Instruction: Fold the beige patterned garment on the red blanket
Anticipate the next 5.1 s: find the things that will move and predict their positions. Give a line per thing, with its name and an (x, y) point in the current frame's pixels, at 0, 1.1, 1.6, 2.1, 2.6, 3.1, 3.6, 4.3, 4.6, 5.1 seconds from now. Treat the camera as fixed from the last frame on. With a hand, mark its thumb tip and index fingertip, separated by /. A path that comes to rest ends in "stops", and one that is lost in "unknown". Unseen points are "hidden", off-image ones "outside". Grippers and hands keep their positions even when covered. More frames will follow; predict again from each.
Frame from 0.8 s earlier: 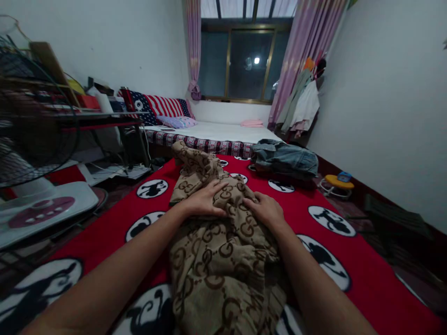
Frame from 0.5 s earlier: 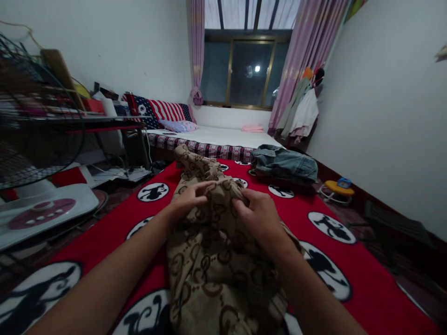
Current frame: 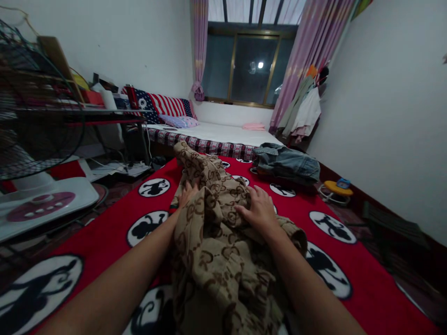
beige patterned jacket: (223, 240) (225, 239) (235, 237) (227, 229) (227, 223) (222, 237) (221, 244) (227, 259) (232, 251) (225, 240)
left hand: (210, 195)/(199, 180) (212, 195)/(212, 184) (237, 229)/(246, 207) (192, 159)/(185, 149) outside/(261, 291) (153, 253)/(160, 252) (231, 211)/(234, 200) (237, 247)/(247, 225) (255, 223)/(247, 218) (259, 231)/(259, 213)
right hand: (236, 202)/(244, 187) (244, 193)/(261, 172) (263, 188)/(262, 188) (290, 183)/(306, 176) (273, 210)/(283, 186) unknown

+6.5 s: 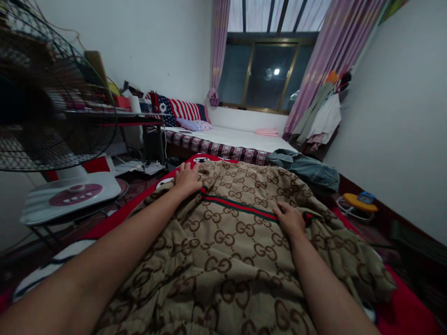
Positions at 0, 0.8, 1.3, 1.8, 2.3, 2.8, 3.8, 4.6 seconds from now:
beige patterned jacket: (230, 242) (236, 245) (236, 247) (236, 248) (237, 250) (236, 251) (237, 240) (235, 245)
left hand: (201, 180)/(202, 167) (235, 195)/(231, 188) (234, 195)/(231, 188) (234, 195)/(231, 189) (234, 196)/(231, 190) (234, 185)/(230, 172) (245, 195)/(243, 190) (249, 194)/(243, 184)
right hand: (275, 208)/(276, 204) (274, 208)/(275, 203) (274, 209)/(275, 203) (274, 209)/(275, 204) (274, 209)/(275, 204) (286, 198)/(292, 186) (260, 194)/(260, 192) (251, 193)/(256, 187)

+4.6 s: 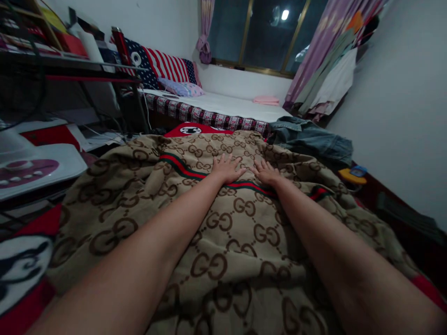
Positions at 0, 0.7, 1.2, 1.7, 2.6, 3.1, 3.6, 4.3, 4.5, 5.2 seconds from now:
beige patterned jacket: (230, 223) (231, 222) (228, 218) (230, 227) (220, 224) (231, 230) (241, 238) (272, 244) (273, 234) (267, 217)
left hand: (248, 169)/(241, 158) (245, 178)/(239, 164) (240, 172)/(238, 163) (238, 182)/(236, 170) (121, 185)/(122, 148) (174, 46)/(180, 50) (191, 190)/(198, 156) (234, 265)/(215, 249) (271, 318)/(250, 314) (240, 183)/(230, 167)
right hand: (250, 168)/(255, 161) (253, 176)/(256, 168) (254, 173)/(258, 166) (255, 180)/(259, 174) (254, 181)/(252, 177) (253, 180)/(241, 170) (230, 190)/(221, 183) (262, 163)/(269, 156) (270, 172)/(275, 167) (277, 145)/(271, 141)

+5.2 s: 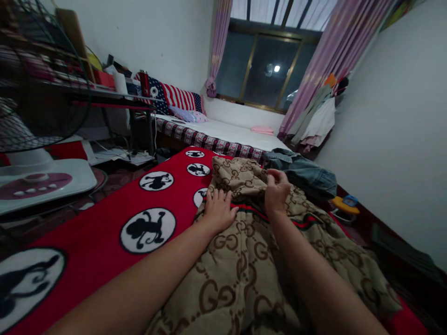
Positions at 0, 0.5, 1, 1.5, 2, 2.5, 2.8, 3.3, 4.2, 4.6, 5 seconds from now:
beige patterned jacket: (262, 242) (259, 228) (258, 225) (258, 229) (255, 261) (270, 256) (267, 256) (261, 247) (261, 244) (261, 240) (267, 239)
left hand: (238, 207)/(230, 191) (238, 207)/(230, 191) (239, 208)/(232, 193) (237, 206)/(231, 192) (235, 206)/(230, 193) (238, 209)/(232, 194) (245, 207)/(238, 193) (245, 211)/(240, 197) (221, 186)/(222, 181) (210, 180)/(215, 177) (222, 177)/(216, 165)
right hand: (270, 176)/(266, 172) (231, 169)/(234, 164) (236, 160)/(237, 156) (225, 168)/(224, 164) (229, 208)/(224, 200) outside outside (298, 197)/(305, 189) (396, 147)/(414, 167) unknown

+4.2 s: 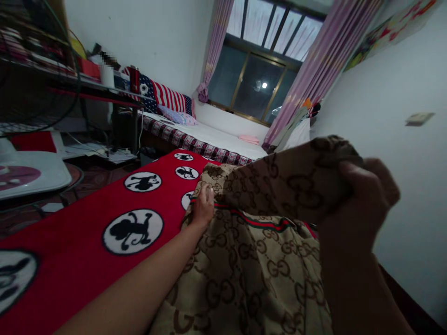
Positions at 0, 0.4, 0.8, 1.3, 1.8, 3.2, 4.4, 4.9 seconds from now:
beige patterned jacket: (244, 242) (244, 239) (249, 240) (249, 237) (250, 245) (253, 244) (242, 252) (251, 253)
left hand: (210, 190)/(210, 185) (199, 184)/(203, 182) (210, 181)/(206, 170) (215, 175)/(215, 161) (219, 185)/(222, 179) (213, 178)/(210, 176) (224, 194)/(225, 187) (222, 206)/(224, 194)
right hand: (337, 168)/(346, 182) outside/(249, 328) (194, 260)/(189, 236) (194, 256)/(188, 236) (197, 248)/(192, 237) (172, 303)/(168, 271) (224, 221)/(225, 207) (196, 258)/(194, 236)

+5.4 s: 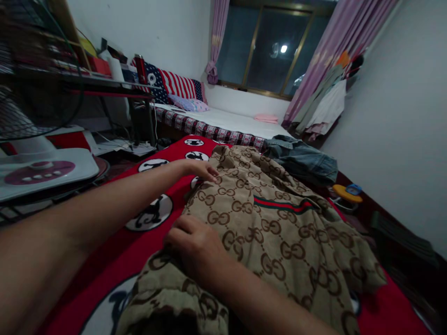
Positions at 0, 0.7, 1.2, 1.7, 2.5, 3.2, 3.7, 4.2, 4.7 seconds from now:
beige patterned jacket: (258, 228) (248, 231) (250, 229) (247, 230) (240, 236) (243, 228) (227, 222) (230, 212) (235, 201)
left hand: (216, 183)/(220, 178) (228, 183)/(225, 172) (227, 184)/(224, 172) (224, 172)/(220, 150) (239, 191)/(243, 188) (227, 183)/(241, 171) (208, 136)/(211, 139) (254, 190)/(255, 181) (240, 184)/(241, 188)
right hand: (167, 248)/(163, 248) (236, 204)/(235, 195) (339, 240)/(343, 243) (363, 86)/(361, 70) (317, 280)/(315, 256) (322, 301)/(326, 256) (270, 327)/(256, 252) (241, 308)/(231, 288) (297, 158)/(295, 157)

